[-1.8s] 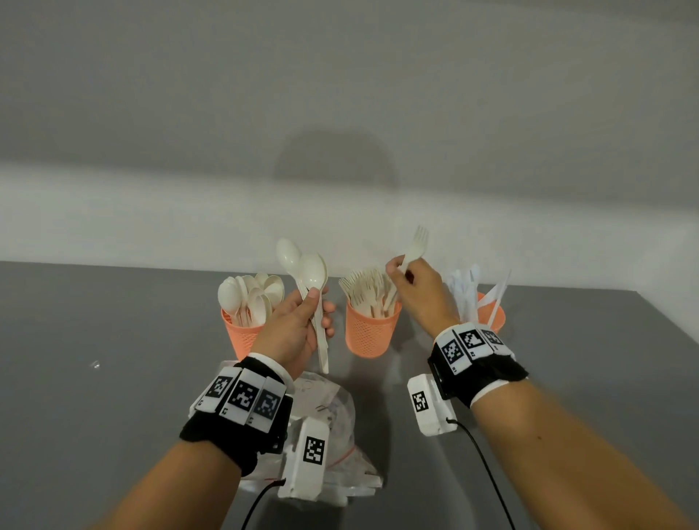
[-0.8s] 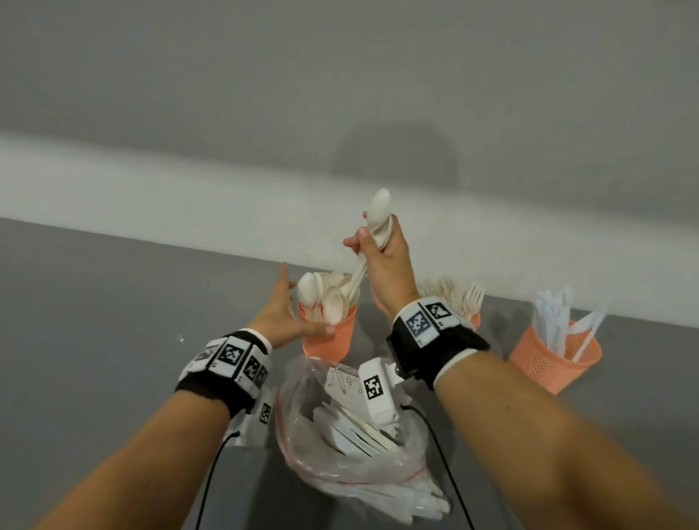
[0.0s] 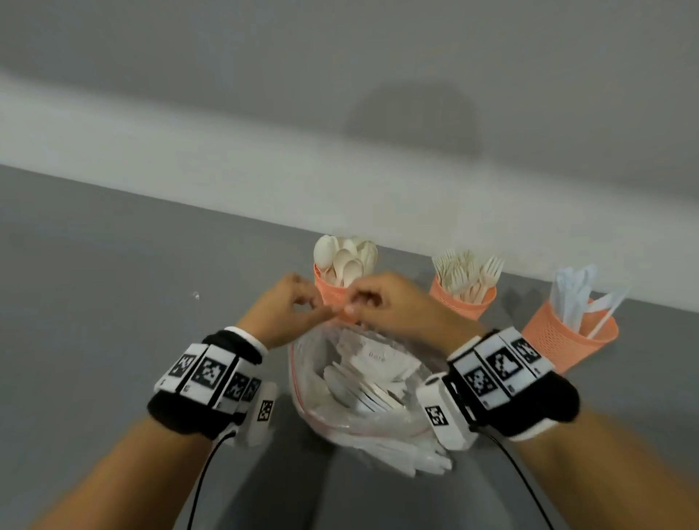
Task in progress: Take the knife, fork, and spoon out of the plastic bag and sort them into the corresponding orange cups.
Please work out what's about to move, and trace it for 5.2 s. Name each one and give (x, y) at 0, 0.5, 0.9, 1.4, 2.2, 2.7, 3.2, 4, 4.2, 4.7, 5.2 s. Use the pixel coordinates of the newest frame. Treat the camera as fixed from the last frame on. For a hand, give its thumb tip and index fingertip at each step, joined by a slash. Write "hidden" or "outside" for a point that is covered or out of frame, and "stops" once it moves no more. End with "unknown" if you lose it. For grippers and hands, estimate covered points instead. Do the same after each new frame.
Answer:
clear plastic zip bag: (363, 393) (368, 410) (376, 417) (384, 426) (400, 428) (395, 423) (412, 441) (421, 416) (423, 420) (380, 404) (405, 459)
large bunch of white plastic cutlery: (366, 399) (370, 406) (385, 403) (396, 415) (422, 417) (427, 417) (426, 424) (461, 400) (465, 398) (522, 359) (450, 357)
left hand: (343, 310)/(321, 318) (330, 407)/(344, 370) (341, 396)/(365, 364) (358, 381)/(368, 355) (398, 382)/(396, 371) (378, 376)/(387, 363) (383, 406)/(407, 348) (408, 382)/(406, 351) (406, 411)/(406, 343) (356, 389)/(327, 348) (483, 412)/(483, 350)
right hand: (348, 302)/(342, 304) (366, 459)/(374, 381) (373, 454)/(372, 382) (375, 465)/(389, 360) (408, 462)/(417, 369) (400, 458)/(420, 370) (408, 438)/(409, 378) (443, 410)/(442, 353) (443, 406)/(445, 356) (510, 329)/(520, 336) (431, 326)/(443, 300)

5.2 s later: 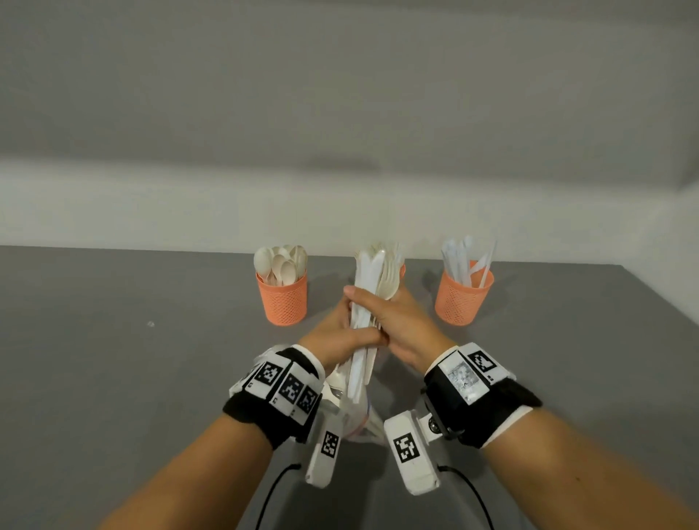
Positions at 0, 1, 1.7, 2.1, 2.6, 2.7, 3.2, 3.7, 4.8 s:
large bunch of white plastic cutlery: (368, 315) (374, 303) (384, 280) (382, 278) (380, 282) (382, 282) stops
white plastic knife: hidden hidden hidden (399, 271) (430, 267) (459, 244) (468, 268) hidden hidden
left hand: (390, 340)/(387, 301) (397, 300)/(398, 283) (405, 285)/(407, 277) (402, 275)/(411, 280) (405, 276)/(410, 277) (403, 276)/(405, 278) (415, 276)/(412, 277) (407, 271)/(413, 278) (416, 291)/(419, 288)
right hand: (344, 288)/(355, 274) (393, 282)/(377, 276) (475, 262)/(474, 264) (393, 259)/(392, 267) (423, 252)/(422, 261) (454, 232)/(453, 245) (468, 282)/(468, 278) (410, 252)/(401, 271) (381, 264)/(369, 271)

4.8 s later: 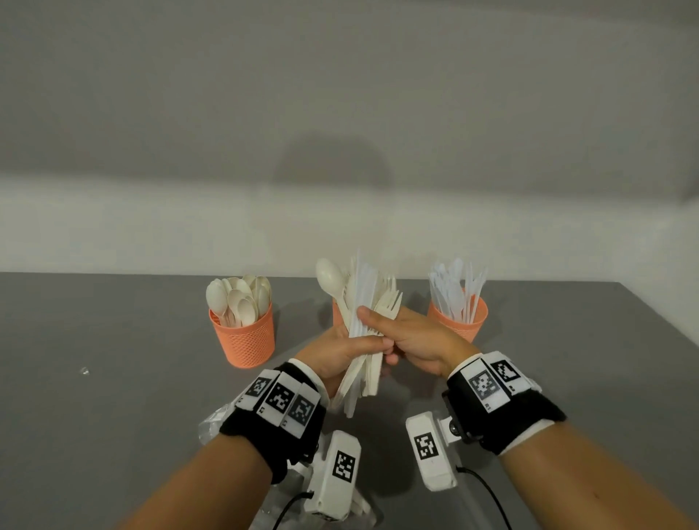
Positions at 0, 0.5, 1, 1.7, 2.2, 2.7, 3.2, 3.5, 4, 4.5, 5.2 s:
large bunch of white plastic cutlery: (360, 333) (353, 324) (351, 324) (359, 322) (358, 316) (345, 315) (350, 320) (348, 315) (340, 321) stops
small bunch of white plastic knives: (359, 317) (368, 302) (379, 317) (464, 303) hidden hidden hidden hidden hidden hidden hidden
small bunch of white plastic forks: hidden hidden hidden hidden (376, 327) (408, 307) (398, 302) (402, 282) (375, 303) (377, 303) (372, 307)
left hand: (396, 341)/(400, 337) (384, 337)/(384, 307) (369, 306)/(382, 322) (382, 315)/(384, 320) (381, 306)/(388, 314) (368, 320)/(378, 323) (365, 303)/(387, 314) (362, 306)/(376, 314) (364, 317)/(377, 303) (372, 314)/(377, 297) (358, 317)/(379, 306)
right hand: (354, 308)/(340, 314) (354, 306)/(362, 311) (382, 288)/(373, 299) (471, 311)/(468, 325) (380, 305)/(374, 316) (393, 274)/(390, 287) (396, 274)/(374, 284) (383, 260)/(385, 275) (354, 312)/(353, 299) stops

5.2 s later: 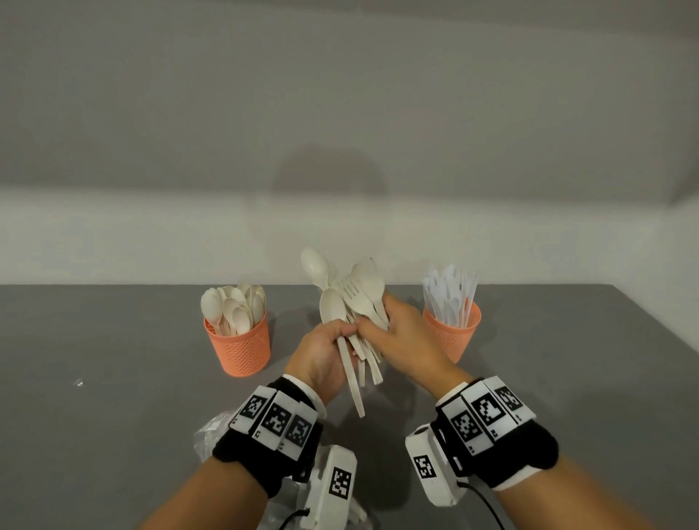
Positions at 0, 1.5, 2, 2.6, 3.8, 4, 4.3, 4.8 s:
clear plastic zip bag: (284, 494) (284, 494) (284, 494) (284, 494) (284, 494) (288, 491) (301, 485) (298, 456)
large bunch of white plastic cutlery: (342, 328) (270, 302) (289, 297) (267, 254) hidden hidden hidden hidden
few white plastic spoons: hidden (308, 479) (308, 479) (308, 479) (308, 479) (314, 474) (323, 466) (346, 428)
left hand: (356, 324)/(376, 314) (284, 287)/(294, 285) (284, 286)/(269, 268) (260, 335)/(209, 289) (216, 371)/(206, 371) (268, 449)/(271, 414) (279, 455)/(277, 445) (244, 422)/(242, 420)
right hand: (353, 315)/(353, 304) (314, 271)/(311, 254) (270, 299)/(269, 259) (245, 243)/(252, 256) (248, 368)/(245, 369) (276, 468)/(276, 462) (329, 480)/(319, 452) (321, 448)/(319, 442)

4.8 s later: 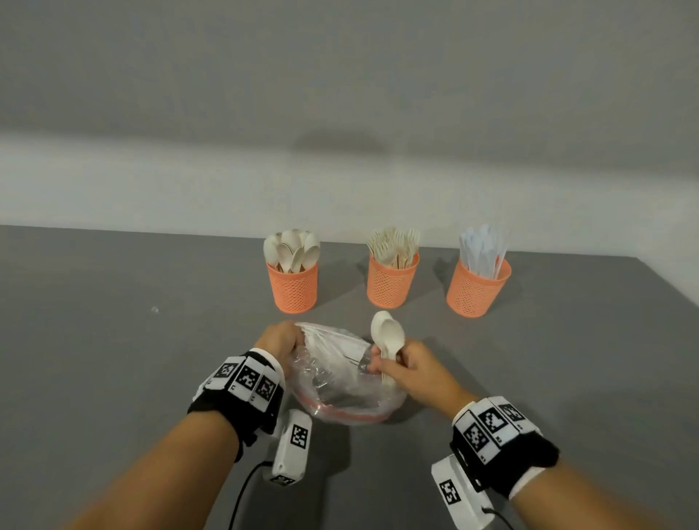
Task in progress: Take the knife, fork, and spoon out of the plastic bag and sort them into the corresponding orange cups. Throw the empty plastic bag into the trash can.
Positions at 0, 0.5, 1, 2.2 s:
clear plastic zip bag: (344, 375) (357, 381) (347, 392) (340, 389)
few white plastic spoons: (388, 352) (406, 312) (411, 295) hidden
left hand: (300, 344)/(301, 339) (302, 343)/(271, 324) (300, 365)/(318, 370) (313, 276)/(268, 232)
right hand: (370, 363)/(368, 358) (399, 307)/(392, 292) (405, 285)/(402, 262) (293, 235)/(287, 220)

